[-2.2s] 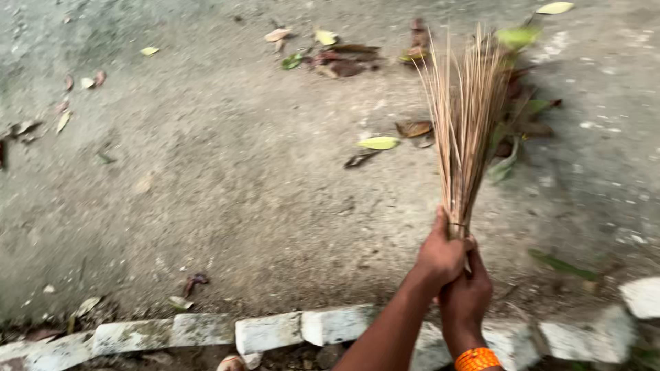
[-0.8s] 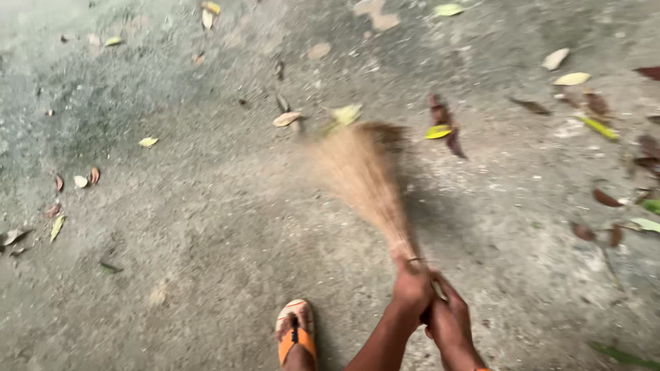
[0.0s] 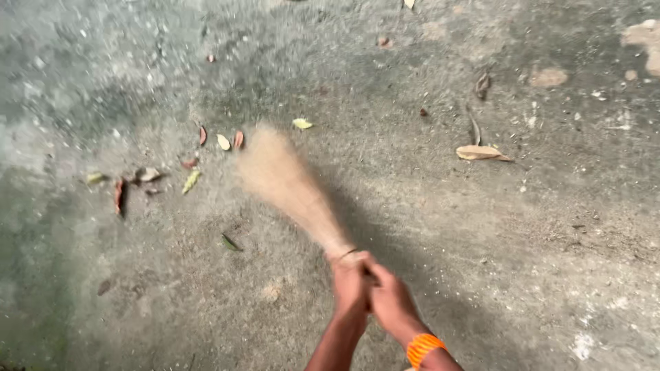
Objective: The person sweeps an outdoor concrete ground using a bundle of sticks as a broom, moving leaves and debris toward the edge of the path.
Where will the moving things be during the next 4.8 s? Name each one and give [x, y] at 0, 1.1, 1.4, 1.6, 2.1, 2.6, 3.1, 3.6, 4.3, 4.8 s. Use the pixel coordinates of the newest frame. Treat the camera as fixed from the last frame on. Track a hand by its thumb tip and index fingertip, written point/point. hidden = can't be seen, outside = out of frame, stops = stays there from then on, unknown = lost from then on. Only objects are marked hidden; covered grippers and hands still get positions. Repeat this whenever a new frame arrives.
stick bundle broom: [302, 204] [449, 127] [464, 56] [392, 89] [547, 31] [149, 181] [306, 107] [108, 193] [157, 53] [372, 28]
left hand: [363, 258]/[356, 256] [482, 215]/[443, 192] [504, 171]/[454, 146] [478, 155]/[426, 153] [522, 150]/[484, 116] [246, 211]/[220, 229] [294, 193]/[281, 167] [183, 196]/[168, 219] [206, 108]/[198, 104] [405, 91]/[394, 95]
right hand: [362, 277]/[359, 257] [465, 236]/[468, 222] [519, 186]/[498, 172] [481, 177]/[477, 156] [532, 159]/[512, 146] [241, 209]/[239, 196] [308, 210]/[301, 205] [178, 198]/[178, 189] [208, 125]/[224, 105] [407, 121]/[407, 118]

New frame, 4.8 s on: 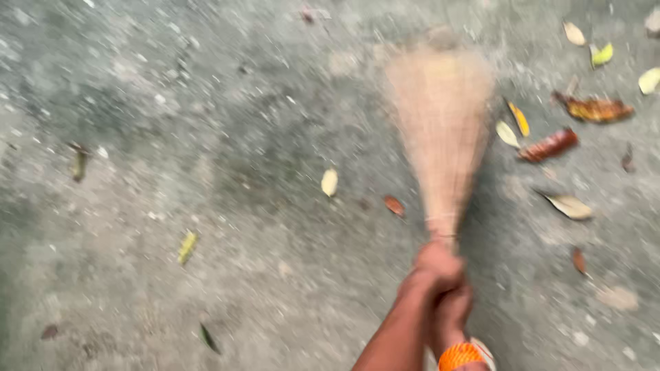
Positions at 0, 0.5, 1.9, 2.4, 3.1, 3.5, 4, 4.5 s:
stick bundle broom: [440, 149] [402, 112] [513, 46] outside outside outside outside outside
left hand: [457, 261]/[439, 241] [470, 228]/[432, 202] [508, 145]/[485, 116] [407, 66]/[372, 54] [472, 20]/[447, 0] [456, 9]/[428, 9] outside [627, 88]/[595, 108]
right hand: [442, 269]/[442, 257] [455, 247]/[448, 232] [510, 143]/[499, 143] [405, 78]/[402, 73] [475, 45]/[458, 43] [445, 41]/[442, 38] outside [626, 94]/[618, 91]

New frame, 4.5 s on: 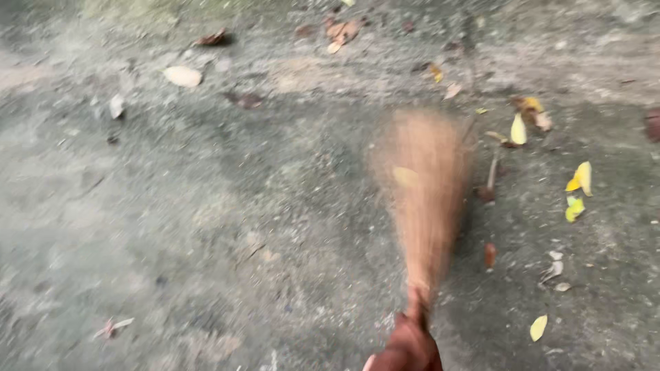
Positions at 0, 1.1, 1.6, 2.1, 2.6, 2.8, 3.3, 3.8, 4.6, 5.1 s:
stick bundle broom: [425, 211] [381, 89] [149, 151] [252, 33] [237, 72] [309, 34] [291, 35] outside outside outside
left hand: [414, 292]/[408, 294] [329, 209]/[322, 172] [223, 182]/[197, 193] [245, 149]/[236, 128] [282, 139]/[262, 134] [332, 123]/[300, 103] [352, 87]/[335, 91] [390, 74]/[363, 58] [368, 8]/outside [358, 9]/[332, 4]
right hand: [414, 302]/[413, 286] [332, 213]/[326, 200] [222, 194]/[218, 184] [266, 158]/[264, 150] [278, 159]/[284, 151] [341, 131]/[326, 125] [346, 100]/[340, 94] [404, 95]/[387, 91] [376, 35]/[365, 31] [361, 25]/[352, 28]

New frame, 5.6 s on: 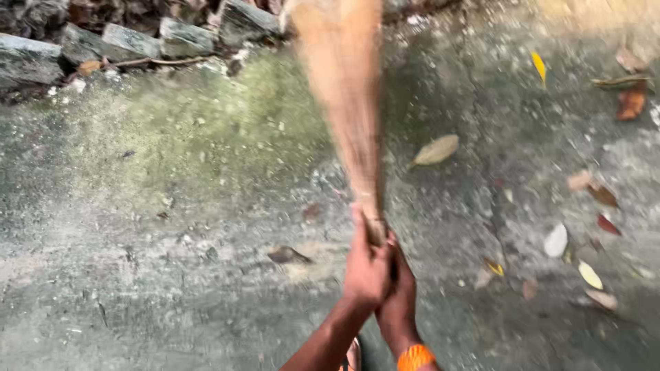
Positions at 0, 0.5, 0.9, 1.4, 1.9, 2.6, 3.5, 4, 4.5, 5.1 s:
stick bundle broom: [353, 118] [534, 173] [444, 192] outside [540, 305] [556, 187] [614, 96] outside outside outside
left hand: [390, 237]/[350, 202] [520, 291]/[490, 242] [532, 312]/[468, 280] outside/[646, 309] outside outside/[597, 260] outside/[591, 181] outside outside/[646, 169] outside/[653, 123]
right hand: [403, 250]/[387, 233] [521, 300]/[504, 278] [534, 323]/[516, 298] [648, 364]/[632, 338] outside/[634, 331] [639, 301]/[606, 280] outside/[653, 203] outside outside/[657, 180] outside

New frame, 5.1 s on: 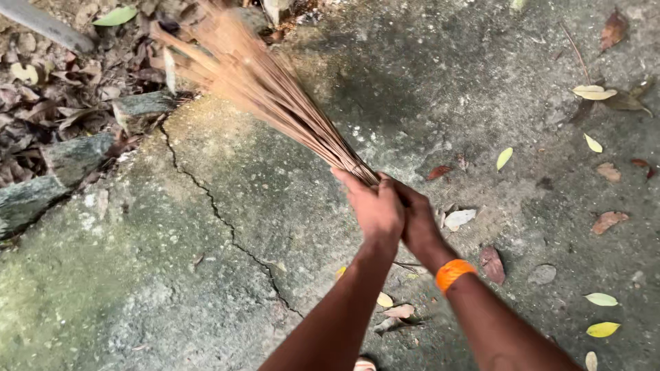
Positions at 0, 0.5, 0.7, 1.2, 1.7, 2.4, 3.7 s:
stick bundle broom: [284, 108] [576, 163] [403, 179] [580, 269] outside [509, 310] [442, 366]
left hand: [383, 181]/[328, 172] [516, 281]/[507, 229] [480, 295]/[425, 258] outside/[563, 332] outside outside outside
right hand: [393, 191]/[383, 174] [520, 292]/[510, 267] [476, 309]/[471, 288] outside outside outside outside

